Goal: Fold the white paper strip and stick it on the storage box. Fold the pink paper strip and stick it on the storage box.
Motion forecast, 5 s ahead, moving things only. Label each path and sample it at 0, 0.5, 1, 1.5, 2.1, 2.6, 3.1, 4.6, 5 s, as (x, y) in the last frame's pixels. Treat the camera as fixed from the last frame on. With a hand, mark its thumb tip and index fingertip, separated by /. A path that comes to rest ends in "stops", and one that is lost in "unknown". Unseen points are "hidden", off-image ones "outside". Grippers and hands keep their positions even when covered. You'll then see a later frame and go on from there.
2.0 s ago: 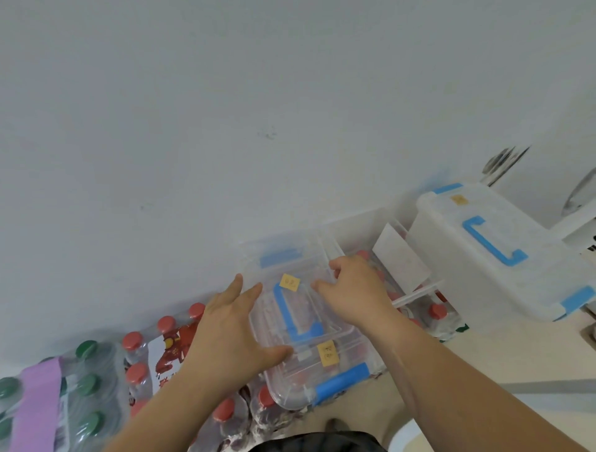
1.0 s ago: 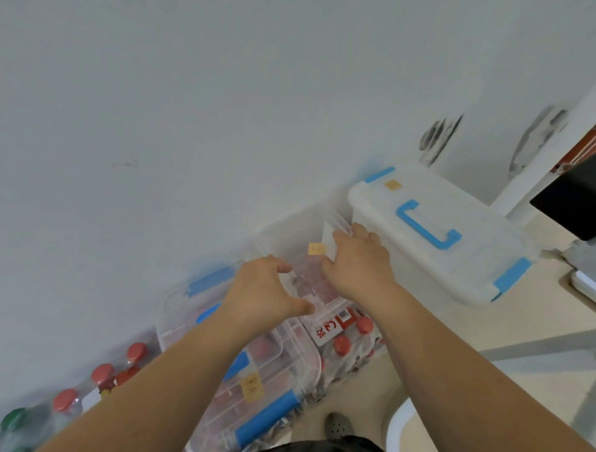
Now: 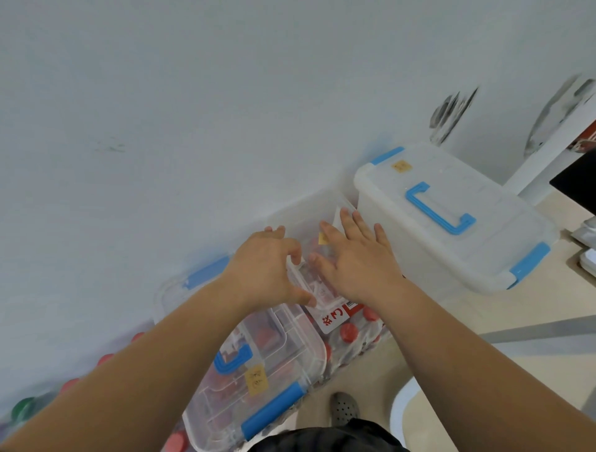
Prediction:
small clear plastic lid with yellow label: (315, 252) (308, 253) (324, 260) stops
left hand: (320, 305)/(303, 263) (319, 298)/(294, 231) (309, 275)/(281, 222) (144, 375)/(114, 348) outside outside outside outside outside
right hand: (312, 250)/(324, 215) (302, 258)/(317, 217) (300, 249)/(310, 211) (133, 363)/(134, 305) outside/(5, 425) outside outside outside outside

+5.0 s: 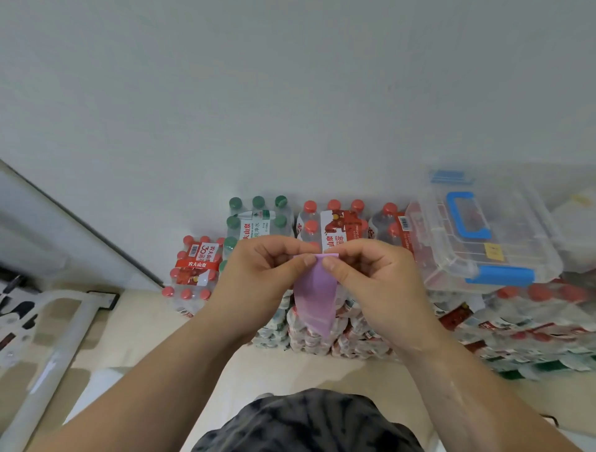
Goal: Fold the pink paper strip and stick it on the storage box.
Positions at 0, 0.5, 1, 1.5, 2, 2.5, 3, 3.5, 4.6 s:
pink paper strip: (317, 294) (297, 293) (308, 292) (314, 291) (314, 296) (308, 290) (321, 288) (325, 292) (316, 285)
left hand: (309, 257)/(320, 253) (297, 254)/(302, 251) (302, 253)/(311, 247) (309, 252)/(316, 247) (309, 253)/(315, 249) (311, 254)/(316, 247) (312, 255)/(318, 253) (315, 261)/(323, 257) (317, 250)/(326, 241)
right hand: (326, 261)/(322, 252) (308, 265)/(314, 261) (316, 255)/(317, 242) (320, 254)/(319, 245) (319, 257)/(315, 250) (321, 255)/(321, 251) (328, 256)/(327, 250) (327, 256)/(327, 245) (329, 246)/(328, 240)

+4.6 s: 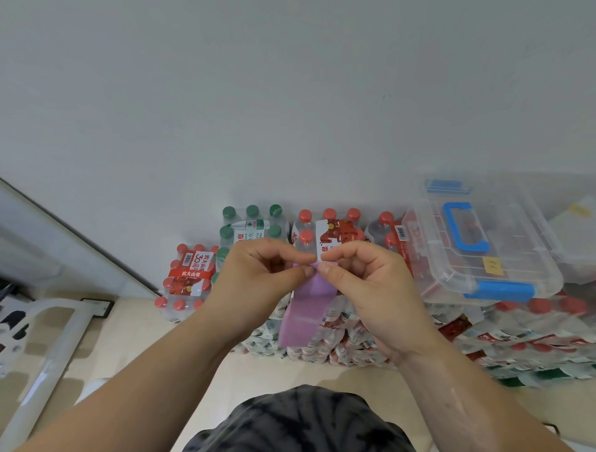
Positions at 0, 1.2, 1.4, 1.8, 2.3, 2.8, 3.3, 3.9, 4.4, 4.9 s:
pink paper strip: (308, 306) (317, 300) (314, 293) (318, 299) (319, 290) (318, 290) (317, 278) (321, 275) (321, 274) (326, 277)
left hand: (309, 268)/(318, 260) (309, 266)/(314, 257) (311, 269)/(314, 260) (309, 259)/(314, 252) (314, 262)/(317, 253) (306, 253)/(311, 243) (300, 236)/(305, 227) (311, 233)/(313, 227) (309, 244)/(316, 238) (310, 244)/(315, 237)
right hand: (322, 264)/(321, 259) (320, 265)/(321, 256) (320, 261)/(324, 252) (323, 257)/(335, 242) (326, 255)/(331, 256) (331, 251)/(330, 237) (315, 256)/(321, 263) (322, 241)/(320, 247) (324, 237)/(327, 244) (329, 231)/(322, 235)

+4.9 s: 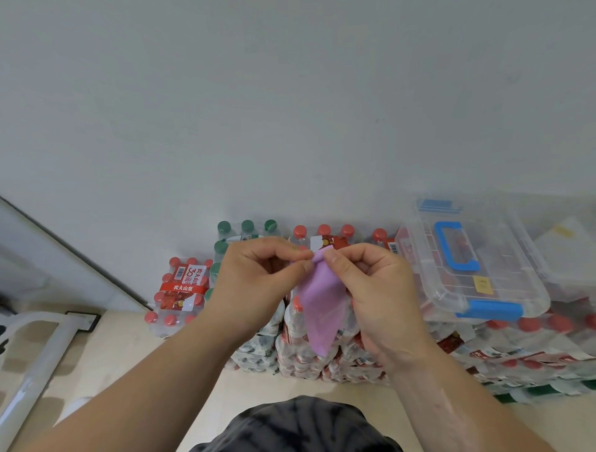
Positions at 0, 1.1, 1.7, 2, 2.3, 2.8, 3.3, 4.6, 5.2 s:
pink paper strip: (322, 298) (314, 278) (315, 284) (322, 286) (319, 284) (323, 292) (320, 286) (320, 280) (317, 280)
left hand: (306, 264)/(311, 258) (299, 243)/(304, 238) (308, 253)/(308, 244) (309, 249)/(310, 245) (303, 245)/(308, 241) (314, 266)/(313, 263) (313, 264)/(318, 245) (313, 260)/(314, 247) (318, 258)/(318, 247)
right hand: (325, 252)/(318, 257) (313, 263)/(316, 268) (318, 253)/(317, 265) (320, 257)/(316, 267) (319, 257)/(315, 266) (326, 251)/(313, 251) (329, 247)/(310, 248) (328, 254)/(334, 256) (332, 252)/(335, 243)

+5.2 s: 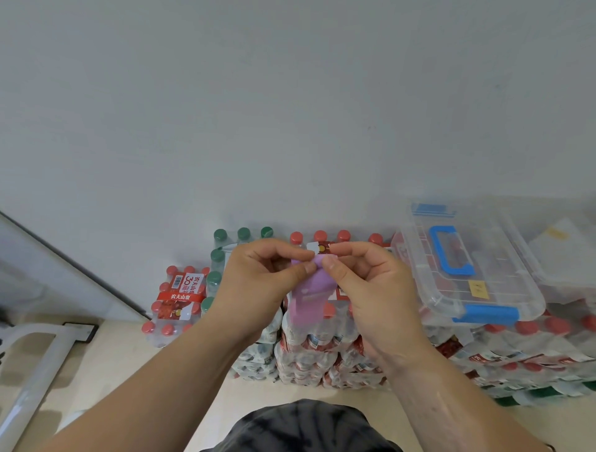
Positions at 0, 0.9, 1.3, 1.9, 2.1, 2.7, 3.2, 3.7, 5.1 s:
pink paper strip: (311, 289) (319, 291) (320, 282) (325, 291) (322, 285) (325, 285) (330, 286) (385, 302) (358, 305)
left hand: (312, 266)/(311, 256) (310, 260)/(312, 245) (312, 259)/(314, 248) (316, 271)/(319, 253) (318, 265)/(322, 251) (320, 270)/(322, 253) (327, 267)/(330, 260) (387, 285)/(389, 269) (359, 319)/(369, 276)
right hand: (325, 260)/(328, 251) (328, 257)/(335, 249) (329, 262)/(337, 259) (337, 260)/(343, 256) (337, 259)/(344, 257) (335, 263)/(341, 257) (343, 272)/(347, 263) (397, 279)/(396, 272) (353, 284)/(365, 269)

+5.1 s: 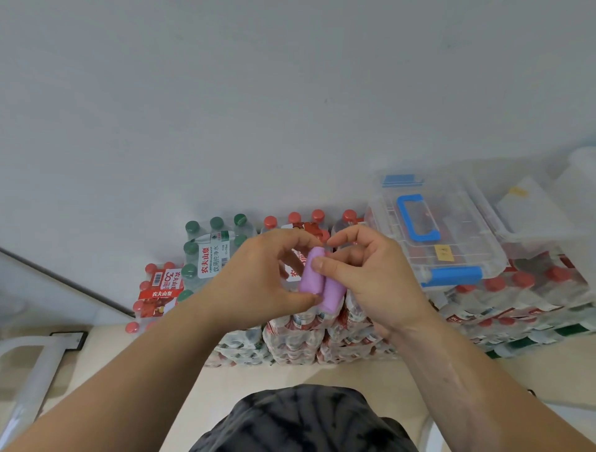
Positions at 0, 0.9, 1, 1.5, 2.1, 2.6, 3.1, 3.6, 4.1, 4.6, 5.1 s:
pink paper strip: (321, 281) (325, 274) (328, 271) (356, 266) (375, 277) (340, 250) (303, 231) (316, 237) (416, 229) (518, 261) (479, 263)
clear storage box with blue handle and latches: (432, 230) (432, 230) (432, 230) (432, 230) (432, 230) (432, 230) (432, 230) (432, 230) (432, 230) (421, 226) (377, 236)
left hand: (321, 294)/(329, 250) (305, 293)/(315, 254) (312, 293)/(322, 256) (334, 286)/(346, 248) (367, 289)/(386, 237) (318, 240)/(341, 227) (305, 239)/(313, 220) (311, 238)/(323, 231) (421, 231)/(418, 221) (442, 282)/(444, 265) (460, 282)/(451, 276)
right hand: (316, 260)/(327, 245) (330, 265)/(331, 235) (331, 263)/(333, 231) (362, 262)/(362, 229) (366, 255)/(369, 243) (349, 241)/(355, 231) (310, 231)/(314, 224) (327, 233)/(326, 232) (426, 233)/(423, 232) (521, 256)/(528, 258) (487, 257)/(476, 265)

